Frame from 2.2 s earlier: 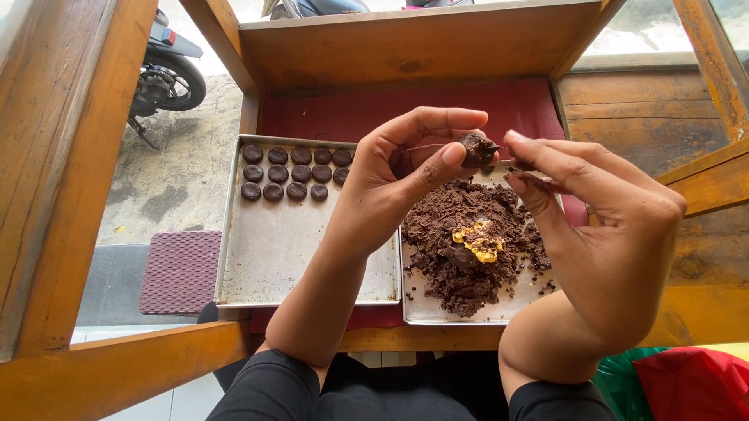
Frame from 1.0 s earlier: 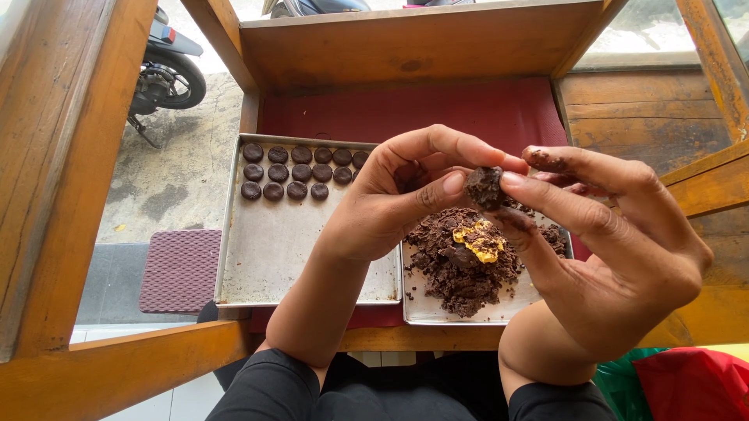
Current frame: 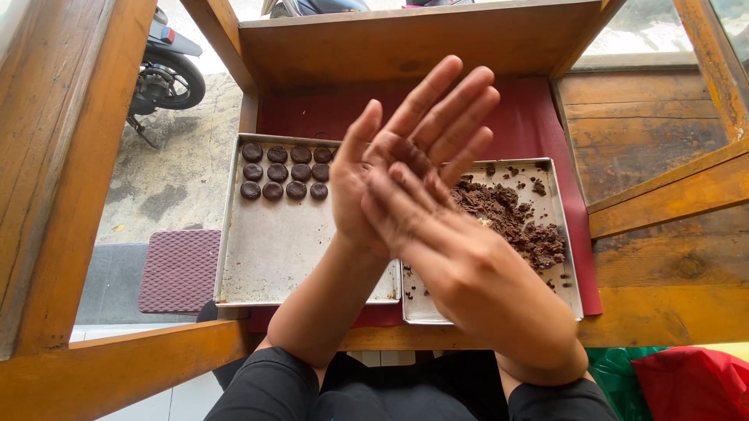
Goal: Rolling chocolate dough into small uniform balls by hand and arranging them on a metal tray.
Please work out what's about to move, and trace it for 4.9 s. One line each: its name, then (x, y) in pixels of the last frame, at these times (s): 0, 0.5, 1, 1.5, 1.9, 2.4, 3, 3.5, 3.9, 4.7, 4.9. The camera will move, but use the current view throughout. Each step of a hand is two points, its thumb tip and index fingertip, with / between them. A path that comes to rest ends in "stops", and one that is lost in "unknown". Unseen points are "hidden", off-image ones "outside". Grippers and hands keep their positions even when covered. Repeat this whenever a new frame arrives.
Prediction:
chocolate dough ball: (444, 179) (408, 176) (413, 177) (418, 178) (416, 183) hidden hidden hidden (393, 214) (413, 194) (403, 213)
left hand: (377, 104)/(454, 65) (383, 105)/(460, 76) (401, 112)/(479, 90) (393, 109)/(471, 86) (401, 112)/(481, 91) (401, 112)/(481, 95) (397, 113)/(477, 94) (392, 109)/(475, 91) (388, 107)/(471, 88) (390, 110)/(472, 90) (399, 112)/(483, 97)
right hand: (415, 234)/(374, 192) (451, 214)/(406, 171) (443, 265)/(376, 225) (473, 221)/(418, 175) (439, 222)/(408, 167) (430, 268)/(372, 224) (429, 226)/(399, 173) (413, 283)/(384, 212) (443, 264)/(399, 209) (449, 255)/(418, 188) (439, 271)/(383, 219)

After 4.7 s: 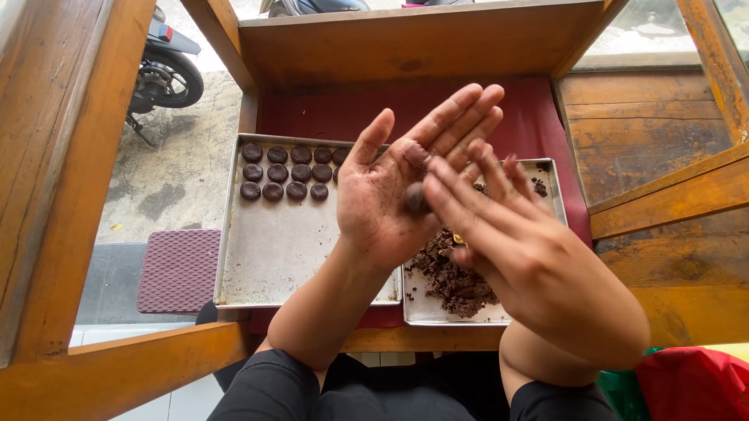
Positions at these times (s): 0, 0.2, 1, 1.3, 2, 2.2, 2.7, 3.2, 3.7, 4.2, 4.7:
chocolate dough ball: (415, 198) (406, 217) (411, 210) (405, 206) (399, 204) (397, 206) (403, 204) (397, 205) (411, 189) (410, 188) (394, 206)
left hand: (392, 113)/(475, 93) (402, 115)/(486, 99) (396, 113)/(484, 95) (386, 110)/(474, 87) (383, 108)/(472, 85) (381, 110)/(473, 86) (379, 107)/(471, 79) (399, 106)/(466, 74) (388, 106)/(473, 78) (377, 107)/(461, 71) (403, 116)/(486, 79)
right hand: (452, 259)/(422, 192) (442, 276)/(386, 224) (454, 261)/(436, 185) (424, 287)/(398, 209) (419, 286)/(395, 194) (420, 278)/(402, 188) (434, 271)/(410, 184) (428, 282)/(394, 191) (423, 246)/(403, 172) (451, 212)/(443, 153) (439, 213)/(387, 187)

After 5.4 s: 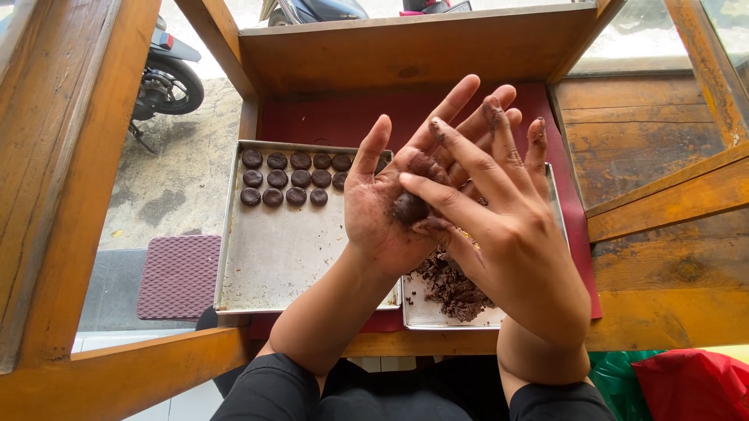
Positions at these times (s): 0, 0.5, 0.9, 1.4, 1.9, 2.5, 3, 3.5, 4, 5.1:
chocolate dough ball: (410, 207) (384, 202) (395, 198) (391, 199) (383, 207) (384, 202) (391, 201) (386, 206) (390, 206) (383, 211)
left hand: (386, 113)/(475, 81) (375, 113)/(444, 64) (386, 109)/(458, 68) (379, 109)/(452, 67) (367, 109)/(448, 64) (369, 110)/(450, 67) (368, 110)/(455, 68) (364, 109)/(453, 65) (367, 111)/(456, 67) (358, 110)/(448, 63)
right hand: (428, 211)/(408, 177) (408, 261)/(385, 195) (438, 254)/(405, 174) (438, 265)/(400, 176) (410, 273)/(382, 184) (414, 286)/(386, 192) (402, 294)/(365, 210) (418, 285)/(391, 188) (418, 280)/(395, 175) (412, 283)/(387, 181)

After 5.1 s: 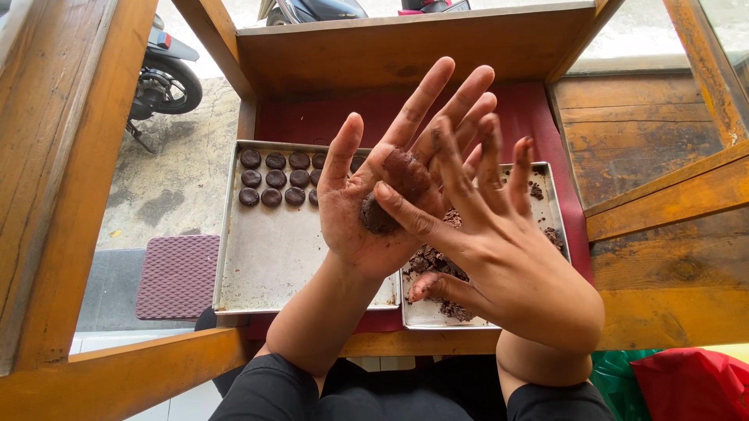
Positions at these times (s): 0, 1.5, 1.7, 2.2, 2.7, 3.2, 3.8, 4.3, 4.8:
chocolate dough ball: (380, 213) (382, 211) (382, 216) (382, 216) (383, 210) (397, 220) (399, 226) (412, 222) (391, 214)
left hand: (355, 112)/(445, 65) (356, 118)/(448, 65) (356, 119)/(445, 66) (354, 118)/(444, 65) (365, 113)/(439, 61) (378, 117)/(468, 76) (374, 127)/(465, 75) (368, 124)/(441, 77) (367, 121)/(445, 71)
right hand: (409, 284)/(384, 182) (408, 289)/(377, 196) (413, 285)/(381, 186) (412, 290)/(384, 185) (406, 288)/(378, 196) (420, 222)/(394, 193) (423, 222)/(397, 209) (420, 224)/(419, 193) (426, 283)/(400, 202)

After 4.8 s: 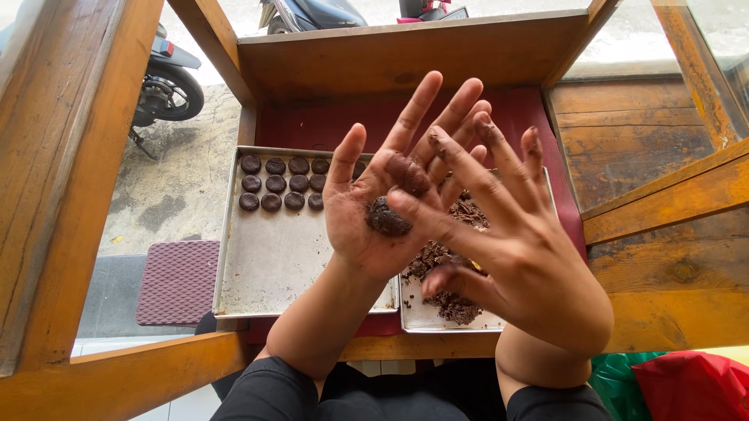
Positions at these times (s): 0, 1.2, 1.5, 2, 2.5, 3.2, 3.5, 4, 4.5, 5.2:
chocolate dough ball: (387, 216) (384, 225) (380, 231) (379, 192) (358, 206) stops
left hand: (362, 125)/(439, 77) (325, 147)/(416, 63) (320, 146)/(395, 60) (180, 165)/(215, 68) (133, 226)/(154, 128) (142, 215)/(162, 126) (149, 212)/(171, 123) (151, 211)/(172, 122) (171, 198)/(198, 115) (220, 185)/(253, 113)
right hand: (421, 285)/(395, 204) (411, 238)/(393, 199) (399, 236)/(395, 220) (387, 199)/(383, 170) (368, 200)/(360, 200) (403, 196)/(382, 190) (402, 196)/(380, 190) (391, 199)/(364, 189) (433, 189)/(420, 177) (530, 249)/(506, 206)

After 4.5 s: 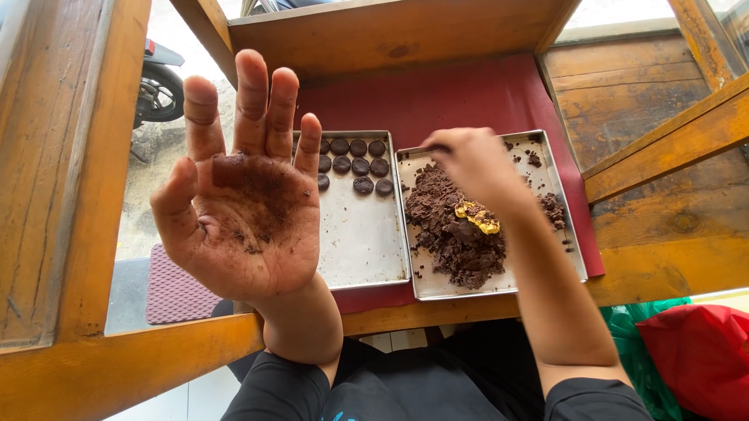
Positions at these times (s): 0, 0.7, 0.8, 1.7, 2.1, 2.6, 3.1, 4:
crumbly chocolate dough clump: hidden hidden hidden (526, 169) (481, 211) (500, 195) (466, 169) (457, 167)
left hand: (185, 169)/(202, 86) (232, 152)/(258, 79) (234, 149)/(262, 79) (291, 133)/(323, 77) (327, 138)/(356, 86) (350, 131)/(379, 86) (459, 118)/(496, 102) (454, 112)/(504, 95)
right hand: (434, 160)/(420, 149) (531, 214)/(505, 174) (535, 214)/(506, 178) (528, 172)/(519, 156) (496, 217)/(477, 201) (499, 205)/(490, 182) (467, 171)/(458, 144) (472, 182)/(445, 130)

